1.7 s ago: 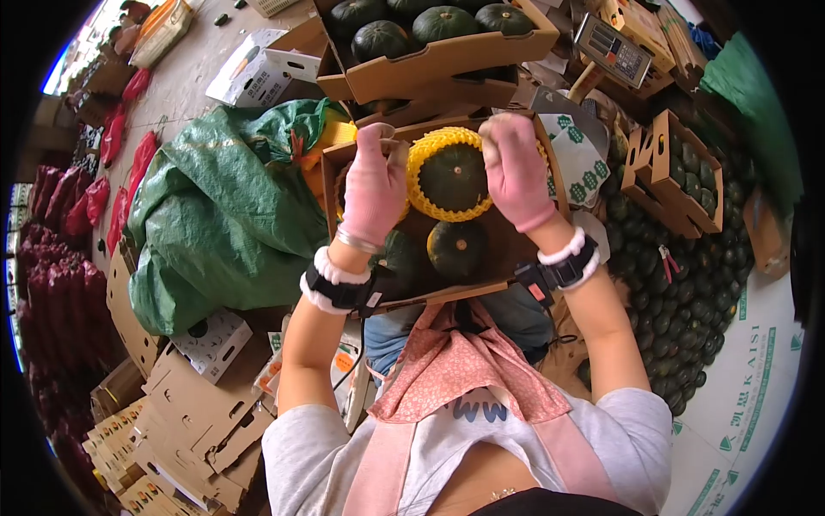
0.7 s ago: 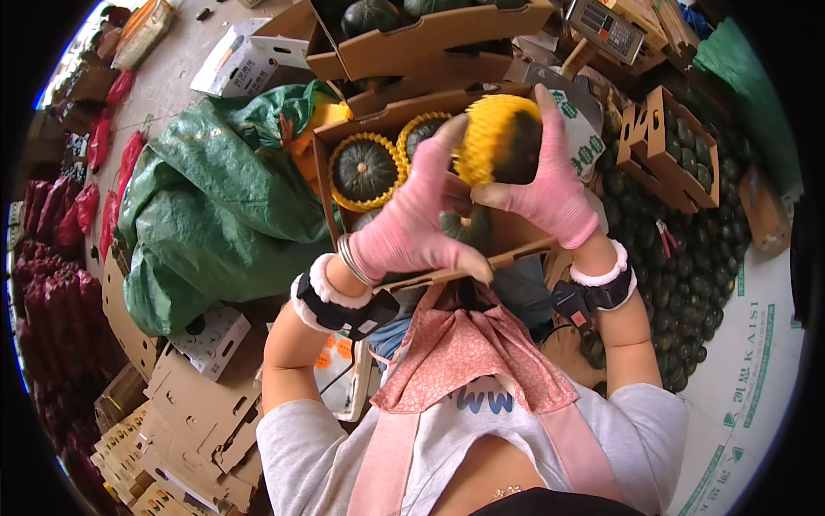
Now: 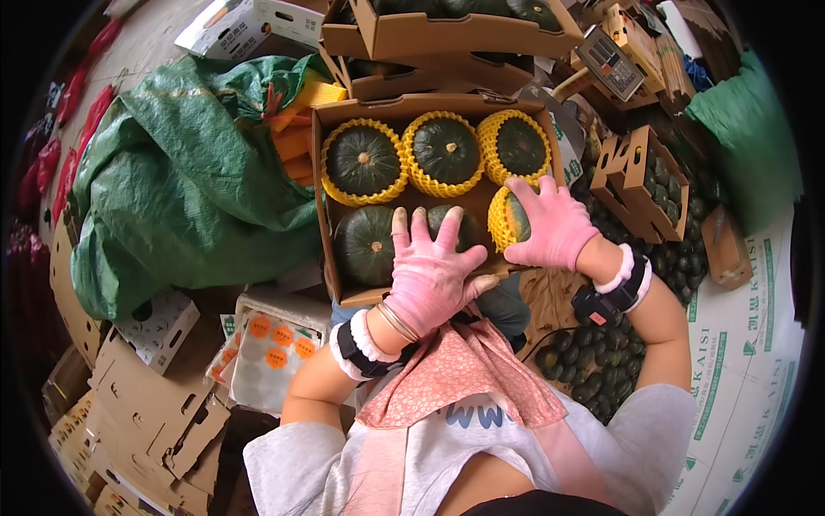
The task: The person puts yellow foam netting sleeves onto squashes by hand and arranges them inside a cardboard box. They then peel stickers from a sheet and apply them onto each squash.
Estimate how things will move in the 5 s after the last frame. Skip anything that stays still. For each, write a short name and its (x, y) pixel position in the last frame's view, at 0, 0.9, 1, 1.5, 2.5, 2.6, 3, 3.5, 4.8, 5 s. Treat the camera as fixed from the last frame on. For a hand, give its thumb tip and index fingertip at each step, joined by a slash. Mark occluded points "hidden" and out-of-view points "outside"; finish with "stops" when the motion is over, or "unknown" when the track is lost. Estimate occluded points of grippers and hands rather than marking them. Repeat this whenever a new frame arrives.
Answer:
small green squash with yellow patch: (452, 227) (457, 222) (457, 222) (437, 232) (482, 135) (482, 135) (482, 135) (482, 135) (464, 138) (458, 144)
yellow foam net sleeve: (505, 219) (539, 217) stops
yellow foam net sleeve: hidden hidden hidden hidden (468, 203) (509, 231) (535, 220) (529, 285) (470, 129) (464, 131)
left hand: (491, 280)/(481, 252) (309, 158)/(307, 149) (309, 160)/(307, 151) (319, 162)/(315, 153) (464, 266)/(430, 191) (515, 328)/(484, 202) (512, 275)/(534, 247) (522, 303)/(527, 280) (459, 103)/(455, 101) (432, 105)/(430, 106)
right hand: (513, 252)/(515, 180) (507, 239)/(533, 209) (454, 264)/(478, 214) (429, 266)/(432, 204) (444, 288)/(452, 269) (484, 300)/(494, 281) (518, 263)/(562, 233) (528, 280)/(525, 259) (506, 117)/(503, 104) (499, 108)/(497, 105)

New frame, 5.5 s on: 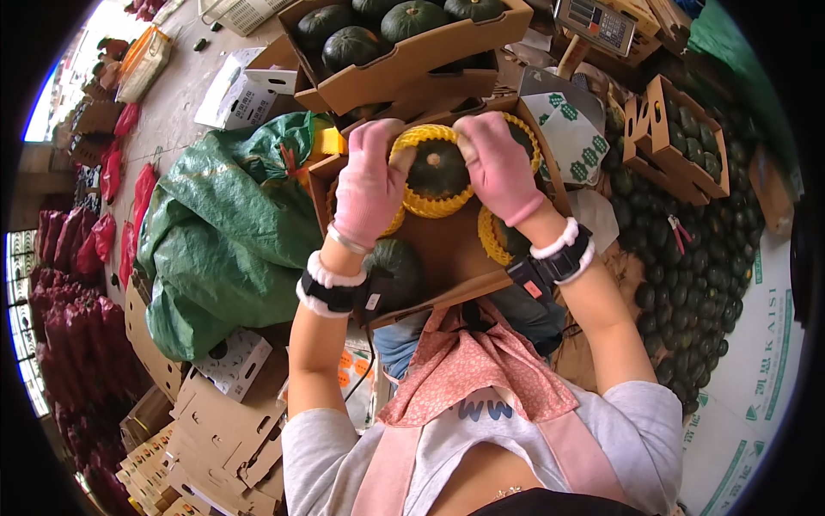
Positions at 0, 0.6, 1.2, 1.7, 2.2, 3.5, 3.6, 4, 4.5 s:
small green squash with yellow patch: (434, 166) (432, 159) (454, 253) (455, 252) (447, 254) stops
green squash: (391, 272) (391, 272) hidden hidden (396, 281) (380, 203) (381, 172) (393, 165) (393, 165)
yellow foam net sleeve: (433, 165) (433, 169) (453, 261) (455, 257) (435, 257) stops
yellow foam net sleeve: hidden hidden hidden hidden hidden (295, 165) (286, 162) (352, 238) (450, 254)
left hand: (406, 147)/(397, 123) (427, 182)/(409, 135) (437, 294)/(437, 204) (428, 284)/(445, 216) (401, 294)/(408, 234) (290, 173)/(279, 159) (276, 176)/(259, 165) (382, 290)/(322, 252) (457, 298)/(428, 260)
right hand: (465, 135)/(464, 122) (468, 138)/(449, 128) (493, 282)/(491, 211) (493, 277)/(466, 214) (492, 264)/(472, 202) (372, 236)/(372, 160) (376, 201)/(364, 131) (349, 299)/(361, 257) (451, 292)/(467, 250)

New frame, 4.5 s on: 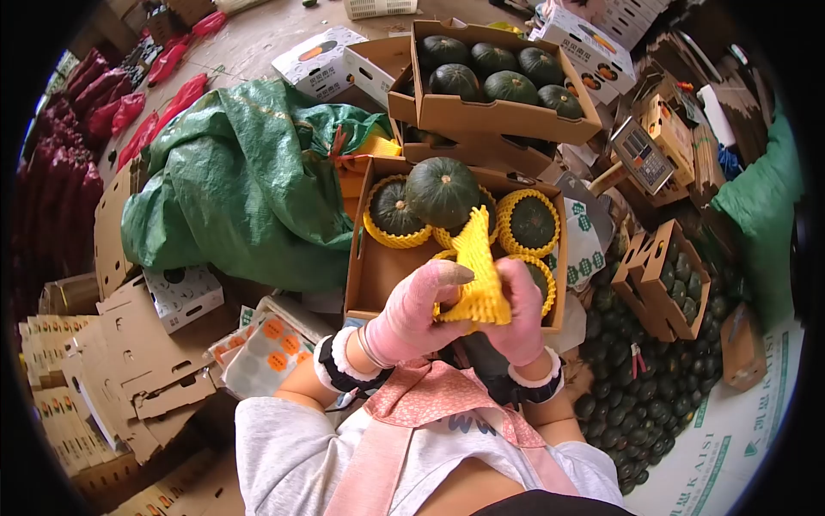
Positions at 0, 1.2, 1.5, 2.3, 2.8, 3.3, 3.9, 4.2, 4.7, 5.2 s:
green squash: (442, 192) (442, 192) (442, 192) (470, 293) (447, 287) (474, 283) (400, 264) (393, 287) (390, 279) (382, 277)
yellow foam net sleeve: (474, 273) (463, 342) (458, 282) (475, 276) (449, 285) (463, 278) (391, 264) (384, 288) (381, 281) (395, 275)
left hand: (459, 315)/(460, 268) (432, 347)/(442, 346) (419, 269)/(436, 274) (444, 252)/(442, 249) (410, 249)/(412, 239) (435, 263)/(452, 249) (352, 286)/(335, 239) (356, 297)/(349, 265) (359, 305)/(349, 276) (356, 287)/(338, 232)
right hand: (460, 305)/(489, 276) (502, 343)/(487, 323) (525, 250)/(499, 246) (511, 266)/(514, 261) (508, 258)/(514, 249) (495, 297)/(520, 253) (376, 301)/(408, 208) (385, 322)/(383, 250) (373, 299)/(389, 234) (532, 253)/(538, 214)

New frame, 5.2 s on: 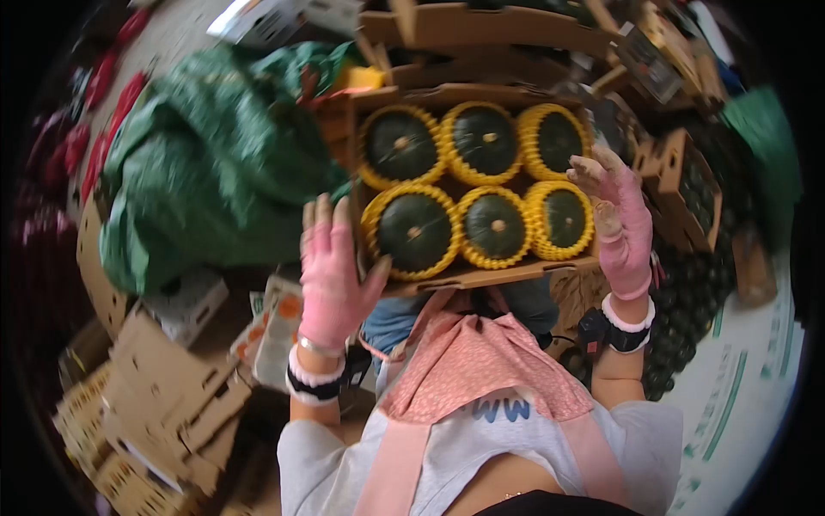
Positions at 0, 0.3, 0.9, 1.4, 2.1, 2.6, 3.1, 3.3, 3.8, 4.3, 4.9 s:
white sticker sheet: (604, 156) (604, 156) (571, 163) (609, 184) (626, 184) (545, 189) (549, 127) (546, 125) (552, 174) (405, 125) (393, 240)
green label sticker: hidden hidden (608, 170) (615, 185) (643, 281) (571, 251) (546, 246) (556, 248) (537, 249) (522, 250) (501, 242)
green label sticker: hidden (594, 173) (541, 179) (582, 180) (629, 80) (578, 53) (521, 32) (516, 24) (517, 94) (297, 22) (327, 181)
green label sticker: hidden (619, 186) (572, 190) (616, 192) (693, 164) (602, 139) (616, 106) (618, 87) (605, 142) (459, 27) (437, 164)
left hand: (381, 256)/(345, 198) (463, 239)/(443, 178) unknown
right hand: (604, 203)/(593, 148) (656, 224)/(649, 217) (571, 185)/(575, 208) (626, 195)/(621, 188) (666, 271)/(702, 217) (590, 241)/(615, 194) (588, 219)/(604, 198) (571, 254)/(604, 222) (557, 257)/(549, 247) (535, 230)/(536, 196) (502, 233)/(492, 217)

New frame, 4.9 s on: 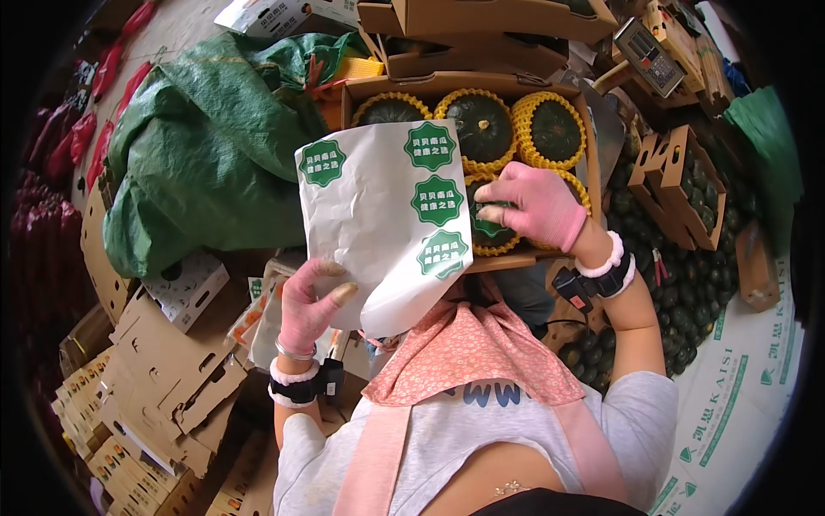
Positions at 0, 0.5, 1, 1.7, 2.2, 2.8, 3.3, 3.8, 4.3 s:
white sticker sheet: (384, 219) (377, 197) (378, 242) (414, 266) (419, 287) (412, 281) (396, 262) (389, 264) (417, 318)
green label sticker: (321, 161) (322, 114) (348, 185) (395, 216) (395, 133) (390, 124) stops
green label sticker: (429, 146) (429, 120) (479, 222) (486, 244) hidden hidden (468, 264) (436, 239) (407, 219)
left hand: (352, 291)/(342, 273) (315, 165)/(295, 123) (316, 149)/(325, 155) (376, 253)/(372, 243) (382, 270)/(382, 258) (376, 249)/(375, 247) (342, 206)/(341, 207) (321, 208)/(317, 206) (389, 272)/(396, 253)
right hand: (492, 213)/(482, 196) (405, 155)/(400, 90) (356, 176)/(358, 151) (425, 210)/(427, 187) (390, 132)/(384, 92) (392, 114)/(374, 86) (487, 265)/(470, 253) (470, 295)/(472, 290) (414, 189)/(405, 165)

